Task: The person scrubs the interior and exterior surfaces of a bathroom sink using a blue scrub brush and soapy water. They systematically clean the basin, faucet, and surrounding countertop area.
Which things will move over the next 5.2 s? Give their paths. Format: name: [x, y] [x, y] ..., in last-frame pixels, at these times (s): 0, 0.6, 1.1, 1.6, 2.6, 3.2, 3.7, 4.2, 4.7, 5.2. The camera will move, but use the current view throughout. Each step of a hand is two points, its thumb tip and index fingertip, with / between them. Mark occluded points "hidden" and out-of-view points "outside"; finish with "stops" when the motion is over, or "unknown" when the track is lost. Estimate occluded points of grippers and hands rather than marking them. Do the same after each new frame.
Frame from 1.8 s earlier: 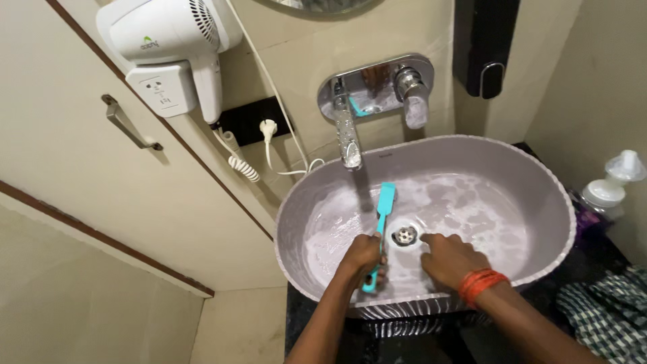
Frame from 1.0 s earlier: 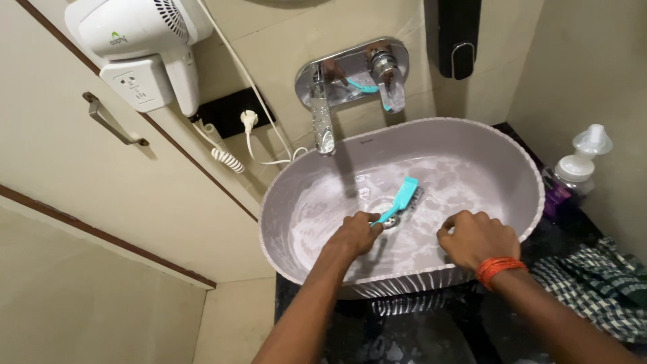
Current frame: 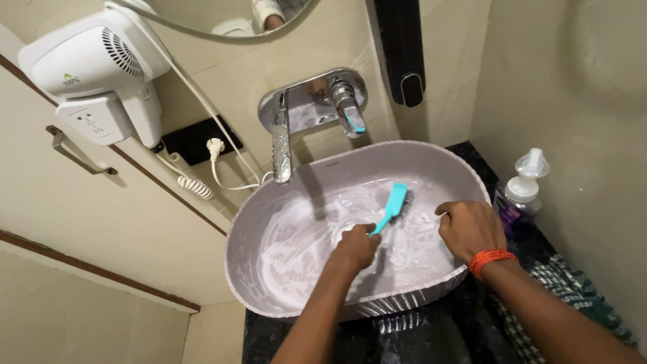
turquoise scrub brush: [386, 219] [397, 230] [414, 225] [428, 227] [435, 228] [429, 231] [415, 207] [406, 210] [372, 203] [424, 220]
left hand: [379, 233]/[374, 225] [383, 248]/[380, 242] [405, 241]/[399, 234] [412, 240]/[412, 232] [421, 240]/[423, 236] [422, 240]/[427, 243] [404, 219]/[406, 211] [391, 219]/[393, 214] [362, 214]/[362, 215] [406, 232]/[412, 224]
right hand: [447, 217]/[439, 214] [452, 211]/[443, 200] [476, 207]/[492, 178] [501, 214]/[504, 202] [511, 218]/[511, 217] stops

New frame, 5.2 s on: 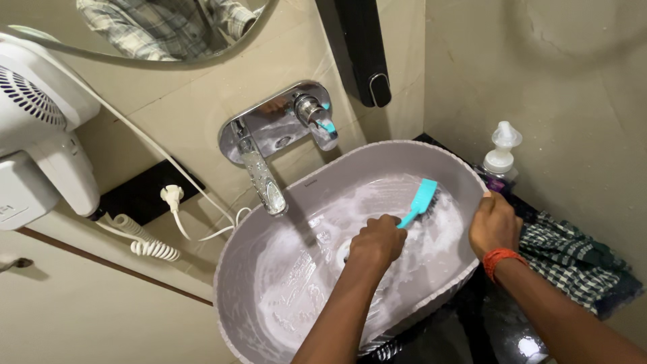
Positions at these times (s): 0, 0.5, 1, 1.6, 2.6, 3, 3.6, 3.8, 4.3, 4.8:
turquoise scrub brush: [409, 217] [418, 227] [421, 242] [417, 259] [407, 271] [394, 276] [398, 259] [400, 260] [408, 261] [402, 262]
left hand: [398, 234]/[397, 224] [412, 246]/[406, 235] [411, 261]/[405, 246] [405, 277]/[399, 261] [391, 286]/[393, 272] [375, 290]/[378, 276] [382, 274]/[385, 260] [387, 275]/[389, 261] [397, 276]/[394, 261] [386, 277]/[389, 267]
right hand: [488, 194]/[482, 195] [485, 194]/[479, 195] [483, 193]/[476, 194] [483, 194]/[478, 191] [493, 236]/[512, 225] [489, 247]/[506, 234] [482, 247]/[502, 232] [485, 245]/[501, 232] [479, 241]/[498, 225] [481, 252]/[510, 239]

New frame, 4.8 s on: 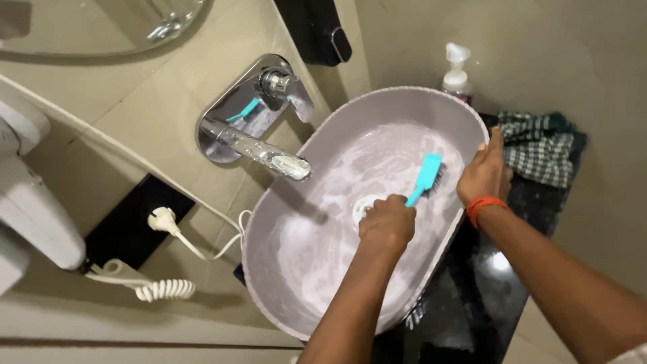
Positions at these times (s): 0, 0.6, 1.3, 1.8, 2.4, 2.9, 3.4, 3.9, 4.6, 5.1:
turquoise scrub brush: [416, 195] [404, 207] [414, 232] [416, 230] [413, 219] [414, 219] [421, 211] [426, 207] [424, 208] [420, 210]
left hand: [409, 213]/[403, 208] [403, 223]/[398, 228] [405, 241]/[412, 254] [406, 236]/[417, 246] [400, 226]/[401, 236] [404, 225]/[405, 236] [413, 218]/[411, 232] [418, 216]/[412, 229] [410, 235]/[405, 219] [410, 223]/[414, 224]
right hand: [481, 150]/[496, 131] [477, 187]/[491, 174] [477, 192]/[492, 178] [477, 192]/[488, 177] [480, 190]/[495, 177] [479, 190]/[491, 176] [478, 190]/[492, 178] [478, 190]/[490, 177] [477, 189]/[491, 177] [482, 195]/[495, 186]

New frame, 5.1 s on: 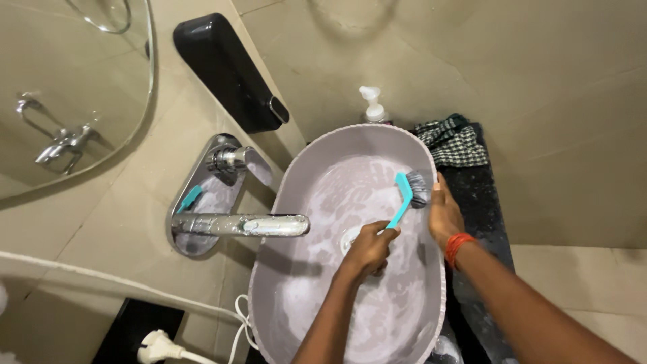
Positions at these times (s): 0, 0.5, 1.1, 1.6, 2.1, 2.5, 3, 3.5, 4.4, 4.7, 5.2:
turquoise scrub brush: [397, 216] [398, 207] [395, 190] [396, 181] [399, 178] [380, 168] [397, 174] [402, 187] [391, 188] [386, 186] [401, 186]
left hand: [397, 231]/[398, 230] [391, 226]/[394, 232] [398, 200]/[399, 211] [400, 190]/[404, 196] [402, 185]/[407, 194] [387, 167]/[391, 176] [402, 180]/[407, 189] [404, 197]/[408, 207] [394, 195]/[397, 204] [390, 190]/[391, 201] [406, 192]/[408, 200]

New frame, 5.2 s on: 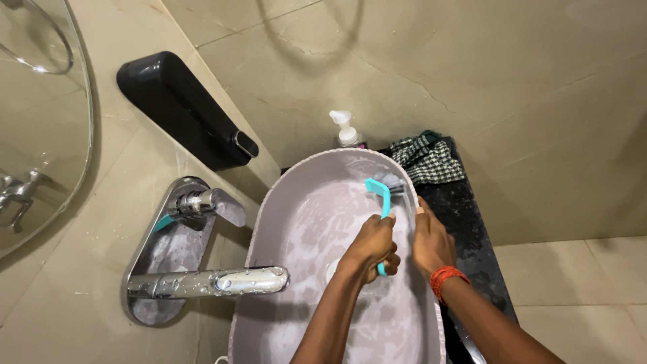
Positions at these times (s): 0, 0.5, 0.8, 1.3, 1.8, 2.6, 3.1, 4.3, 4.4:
turquoise scrub brush: [385, 211] [381, 207] [384, 210] [371, 205] [385, 239] [388, 257] [394, 288] [401, 317] [399, 321]
left hand: [391, 219]/[394, 225] [389, 209]/[392, 218] [391, 214]/[393, 224] [378, 211]/[380, 220] [387, 250]/[389, 259] [383, 270]/[375, 289] [383, 303]/[370, 322] [388, 337]/[373, 358] [384, 342]/[369, 362]
right hand: [421, 209]/[419, 197] [420, 210]/[418, 199] [419, 211]/[418, 199] [421, 211]/[418, 200] [422, 210]/[419, 197] [434, 237]/[426, 224] [446, 251]/[431, 239] [445, 267]/[440, 258] [445, 267]/[440, 258]

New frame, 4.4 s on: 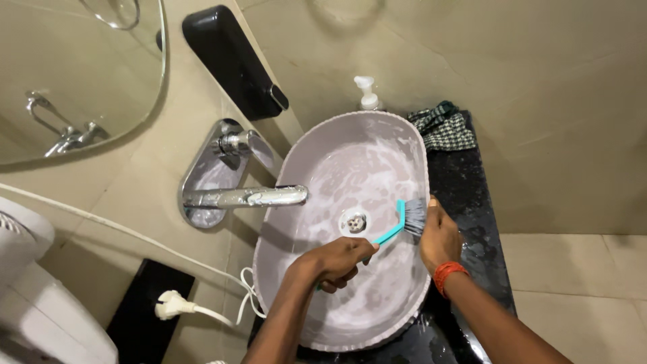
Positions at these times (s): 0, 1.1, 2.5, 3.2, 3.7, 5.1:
turquoise scrub brush: [388, 235] [375, 244] [376, 251] [377, 245] [373, 249] [380, 239]
left hand: [374, 249]/[361, 265] [369, 251]/[356, 271] [368, 262]/[356, 278] [373, 252]/[358, 267] [366, 255]/[355, 270] [380, 246]/[367, 261]
right hand: [433, 201]/[432, 200] [444, 229]/[435, 226] [442, 225]/[434, 223] stops

